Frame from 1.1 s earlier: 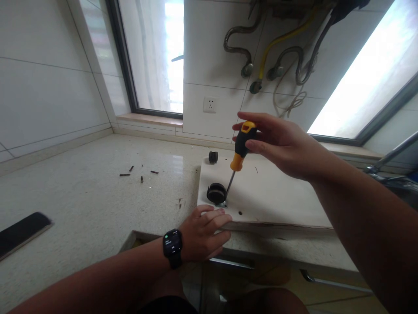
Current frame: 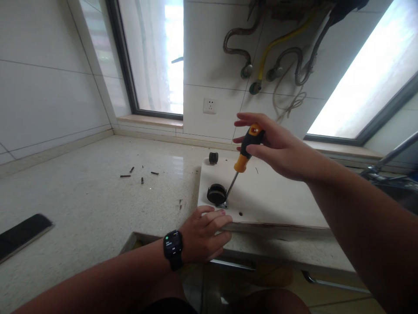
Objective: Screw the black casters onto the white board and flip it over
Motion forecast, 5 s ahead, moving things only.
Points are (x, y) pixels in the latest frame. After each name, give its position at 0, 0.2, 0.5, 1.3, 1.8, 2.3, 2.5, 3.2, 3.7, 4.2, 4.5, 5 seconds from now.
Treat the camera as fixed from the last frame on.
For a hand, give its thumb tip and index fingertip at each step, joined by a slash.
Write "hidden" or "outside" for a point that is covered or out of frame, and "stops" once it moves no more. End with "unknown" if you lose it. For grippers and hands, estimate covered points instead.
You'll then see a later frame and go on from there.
right hand: (241, 147)/(232, 118) (239, 150)/(236, 126) (241, 140)/(238, 124) (239, 147)/(236, 129) (243, 147)/(232, 126) (246, 144)/(232, 113) (234, 146)/(233, 132) (237, 140)/(252, 143) (232, 142)/(244, 141) (230, 146)/(237, 134) (242, 147)/(230, 116) (240, 142)/(231, 115)

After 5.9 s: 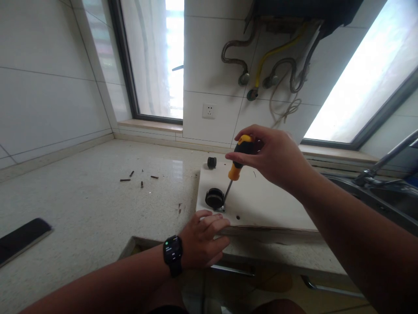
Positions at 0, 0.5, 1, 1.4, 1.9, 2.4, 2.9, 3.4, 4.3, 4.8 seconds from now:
yellow and black screwdriver: (236, 167) (233, 166) (234, 165) (234, 165) (235, 166) (241, 161) (240, 162) (241, 161) stops
left hand: (221, 246)/(225, 242) (221, 246)/(226, 242) (221, 247)/(226, 242) (220, 244)/(225, 239) (219, 245)/(225, 241) (207, 210)/(199, 193) (208, 203)/(211, 219) stops
right hand: (225, 154)/(233, 142) (228, 156)/(225, 135) (233, 153)/(228, 135) (230, 153)/(233, 134) (227, 154)/(238, 139) (238, 144)/(240, 129) (230, 148)/(240, 134) (242, 147)/(235, 133) (233, 149)/(241, 132) (244, 151)/(237, 130)

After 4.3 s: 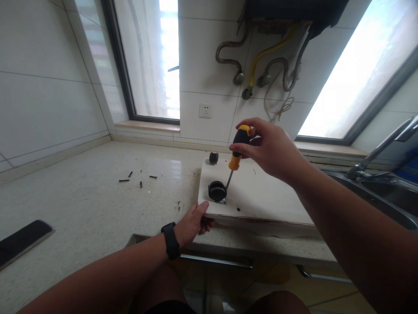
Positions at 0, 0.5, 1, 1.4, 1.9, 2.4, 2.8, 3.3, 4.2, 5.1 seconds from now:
yellow and black screwdriver: (236, 158) (238, 157) (241, 157) (240, 158) (243, 158) (244, 160) (242, 158) (239, 157) (238, 158) (243, 158)
right hand: (227, 146)/(235, 129) (238, 147)/(231, 127) (237, 149)/(238, 120) (237, 152)/(242, 138) (234, 145)/(248, 137) (241, 159)/(250, 146) (232, 147)/(253, 143) (234, 150)/(239, 141) (228, 144)/(234, 130) (234, 142)/(245, 133)

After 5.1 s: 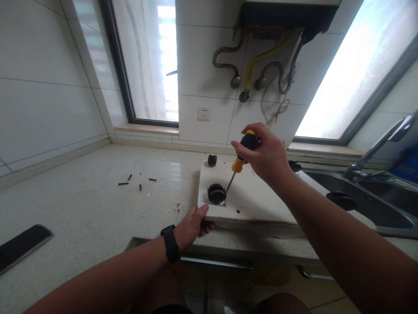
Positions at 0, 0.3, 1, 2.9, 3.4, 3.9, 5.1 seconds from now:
yellow and black screwdriver: (240, 160) (242, 160) (288, 187) hidden (258, 246) (281, 257) (294, 259)
small dark screw: (140, 174) (140, 174) (140, 174) hidden hidden (219, 228) (233, 239)
left hand: (205, 203)/(210, 216) (205, 203)/(210, 217) (203, 203)/(210, 217) (142, 175)/(142, 174) (159, 171)/(159, 165) (216, 230)/(215, 217) (224, 242)/(236, 240)
right hand: (230, 145)/(241, 135) (238, 140)/(248, 132) (312, 181)/(310, 187) unknown

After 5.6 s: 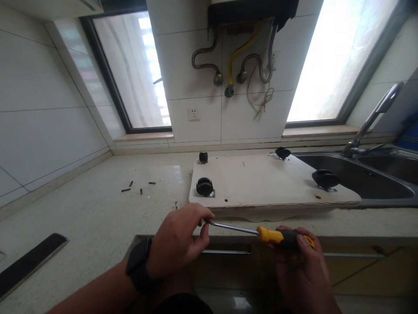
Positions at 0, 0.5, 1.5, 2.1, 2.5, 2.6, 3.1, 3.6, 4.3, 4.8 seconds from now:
yellow and black screwdriver: (272, 235) (275, 224) (248, 164) (215, 154) (212, 153) (211, 153) (211, 153) (210, 153) (213, 154) (215, 155)
small dark screw: (209, 222) (205, 212) (209, 195) (205, 194) stops
left hand: (205, 225)/(214, 221) (201, 221)/(204, 203) (192, 205)/(193, 193) stops
right hand: (294, 233)/(297, 231) (293, 223)/(303, 219) (253, 151)/(263, 142) (215, 143)/(209, 123) (208, 139)/(205, 124) (211, 137)/(202, 120) (211, 140)/(200, 121) (210, 140)/(202, 119) (206, 143)/(207, 126) (206, 145)/(211, 127)

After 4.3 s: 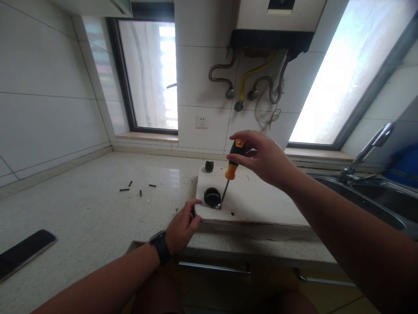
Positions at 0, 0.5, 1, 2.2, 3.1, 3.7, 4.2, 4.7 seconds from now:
yellow and black screwdriver: (232, 167) (232, 168) (231, 168) (231, 167) (235, 170) (238, 168) (238, 163) (240, 161)
small dark screw: (220, 208) (220, 208) (220, 208) (220, 208) (220, 208) (225, 204) (238, 197) hidden
left hand: (198, 215)/(200, 202) (198, 215)/(199, 202) (198, 216)/(200, 202) (198, 216)/(200, 202) (199, 215)/(200, 202) (198, 216)/(199, 203) (212, 182)/(213, 176) (242, 172)/(235, 173)
right hand: (228, 156)/(228, 139) (226, 157)/(231, 140) (229, 156)/(230, 138) (227, 157)/(231, 141) (228, 149)/(238, 144) (229, 154)/(246, 146) (240, 151)/(235, 135) (246, 150)/(239, 134)

